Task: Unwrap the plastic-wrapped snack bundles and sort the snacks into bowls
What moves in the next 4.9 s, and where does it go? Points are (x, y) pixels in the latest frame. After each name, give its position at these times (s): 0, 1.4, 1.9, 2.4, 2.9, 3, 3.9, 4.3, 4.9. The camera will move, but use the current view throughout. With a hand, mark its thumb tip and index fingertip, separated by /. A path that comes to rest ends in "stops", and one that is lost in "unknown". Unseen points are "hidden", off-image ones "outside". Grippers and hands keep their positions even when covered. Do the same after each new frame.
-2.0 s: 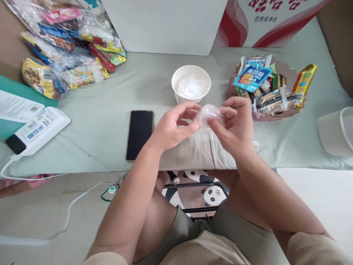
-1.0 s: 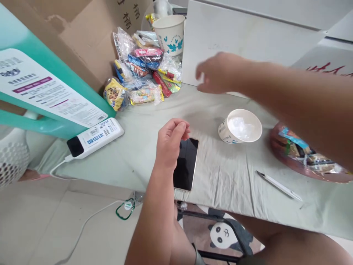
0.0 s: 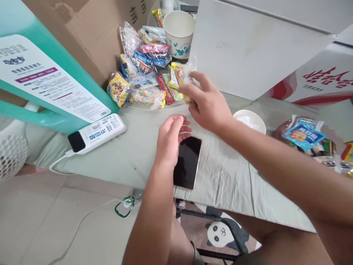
bundle of red, yellow and green snack sticks: (186, 79) (256, 156) (251, 149) (258, 153) (264, 154) (265, 158) (251, 160) (259, 184) (265, 175)
white utility knife: hidden (268, 175) (259, 176) (263, 192) (291, 192) (286, 184) (332, 200) stops
clear plastic wrap sheet: (188, 74) (259, 155) (253, 149) (260, 153) (265, 156) (267, 158) (259, 186) (248, 204) (275, 163)
left hand: (185, 114)/(186, 121) (258, 176)/(259, 148) (250, 167)/(260, 149) (264, 169)/(266, 147) (271, 163)/(266, 147) (270, 162)/(269, 153) (260, 155)/(244, 138) (284, 184)/(263, 153) (284, 179)/(274, 172)
right hand: (195, 104)/(177, 96) (277, 181)/(266, 180) (263, 185)/(249, 187) (267, 204)/(254, 207) (298, 205)/(287, 199) (295, 196)/(286, 188) (283, 222)/(277, 225) (286, 183)/(282, 173) (293, 172)/(282, 158)

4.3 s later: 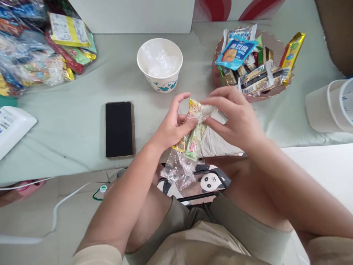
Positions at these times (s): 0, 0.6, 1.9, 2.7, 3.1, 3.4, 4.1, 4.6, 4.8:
bundle of red, yellow and green snack sticks: (192, 130) (196, 118) (190, 116) (193, 115) (184, 113) (181, 114) (221, 118) (259, 39) (259, 39)
clear plastic wrap sheet: (184, 153) (202, 101) (198, 99) (199, 131) (226, 118) (207, 128) (169, 127) (181, 116) (179, 115)
left hand: (203, 119)/(193, 95) (197, 114)/(200, 112) (200, 119)/(180, 106) (191, 106)/(193, 104) (185, 111)/(191, 105) (176, 110)/(192, 108) (148, 106)/(161, 89) (152, 106)/(167, 91) (154, 105)/(167, 92)
right hand: (207, 118)/(204, 109) (212, 103)/(210, 93) (199, 114)/(202, 121) (224, 93)/(222, 91) (252, 98)/(270, 74) (215, 131)/(222, 113) (214, 114)/(206, 114) (257, 61)/(266, 44) (253, 55)/(259, 61)

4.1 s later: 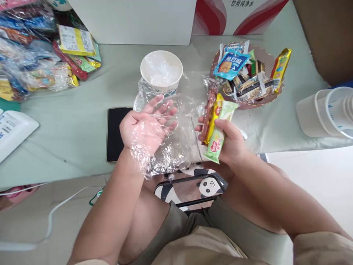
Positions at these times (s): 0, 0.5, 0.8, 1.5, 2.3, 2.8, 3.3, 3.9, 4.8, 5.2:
bundle of red, yellow and green snack sticks: (217, 124) (249, 54) (249, 54) (262, 71) stops
clear plastic wrap sheet: (168, 132) (180, 122) (178, 120) (177, 125) (167, 129) (176, 132) (183, 152) (179, 157) (192, 156) (189, 142)
left hand: (150, 113)/(162, 97) (153, 113)/(167, 99) (155, 112)/(167, 100) (152, 114)/(166, 101) (130, 124)/(148, 114) (148, 138)/(141, 121) (147, 142)/(131, 141) (147, 117)/(132, 113) (186, 153)/(187, 141) (184, 138)/(182, 130)
right hand: (210, 121)/(204, 120) (248, 73)/(256, 58) (245, 67)/(250, 72) (256, 60)/(265, 39) (212, 109)/(213, 104) (210, 139)/(207, 123) (217, 134)/(222, 132) (186, 163)/(195, 163) (196, 149)/(202, 133) (192, 144)/(197, 133)

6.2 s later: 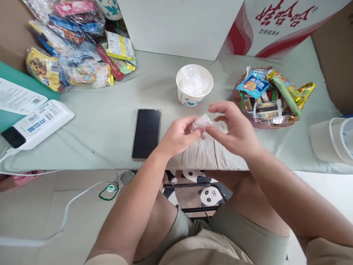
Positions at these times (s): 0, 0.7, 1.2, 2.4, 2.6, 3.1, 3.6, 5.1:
white utility knife: (249, 140) (249, 140) (249, 140) (249, 140) (249, 140) (249, 140) (241, 135) (229, 137)
bundle of mint green and yellow snack packets: (120, 46) (120, 46) (120, 46) (184, 87) (216, 132) (219, 137) (206, 130) hidden
clear plastic wrap sheet: (206, 124) (183, 104) (162, 87) hidden hidden hidden hidden hidden
clear plastic wrap sheet: (120, 46) (120, 46) (120, 46) (182, 85) (216, 132) (219, 137) (208, 132) hidden
left hand: (208, 132)/(207, 126) (169, 108)/(170, 113) (152, 107)/(156, 114) (159, 105)/(164, 102) (209, 139)/(205, 114) (220, 131)/(214, 125) (206, 136)/(208, 127) unknown
right hand: (206, 129)/(206, 118) (183, 96)/(186, 94) unknown

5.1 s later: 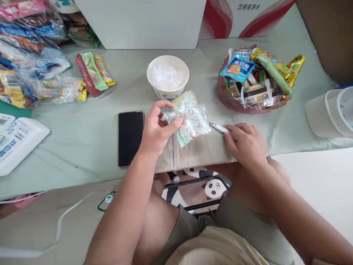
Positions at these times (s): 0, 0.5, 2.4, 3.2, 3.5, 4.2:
bundle of mint green and yellow snack packets: hidden (190, 123) (193, 131) (203, 125) (212, 123) (250, 86)
clear plastic wrap sheet: hidden (195, 123) (208, 138) (208, 153) (192, 136) (215, 131)
right hand: (227, 133)/(225, 129) (210, 134)/(209, 136) unknown

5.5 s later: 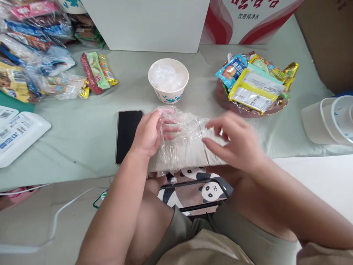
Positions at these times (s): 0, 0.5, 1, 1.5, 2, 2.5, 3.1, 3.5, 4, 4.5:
clear plastic wrap sheet: (183, 138) (187, 144) (210, 127) (193, 124) (187, 127) (190, 142) (188, 143) (192, 165) (200, 126) (200, 131)
left hand: (162, 109)/(173, 113) (155, 103)/(169, 111) (173, 118)/(171, 120) (172, 133)/(170, 124) (155, 135)/(151, 107) (159, 130)/(153, 116) (160, 129)/(142, 136) (187, 139)/(170, 138) (175, 111)/(184, 120) (190, 134)/(190, 123)
right hand: (200, 144)/(198, 135) (216, 126)/(204, 126) (250, 107)/(245, 107) (233, 127)/(241, 101) (231, 137)/(233, 147) (235, 136)/(225, 125) (236, 146)/(242, 144) (210, 161)/(203, 136) (207, 129)/(213, 134) (212, 133)/(206, 123)

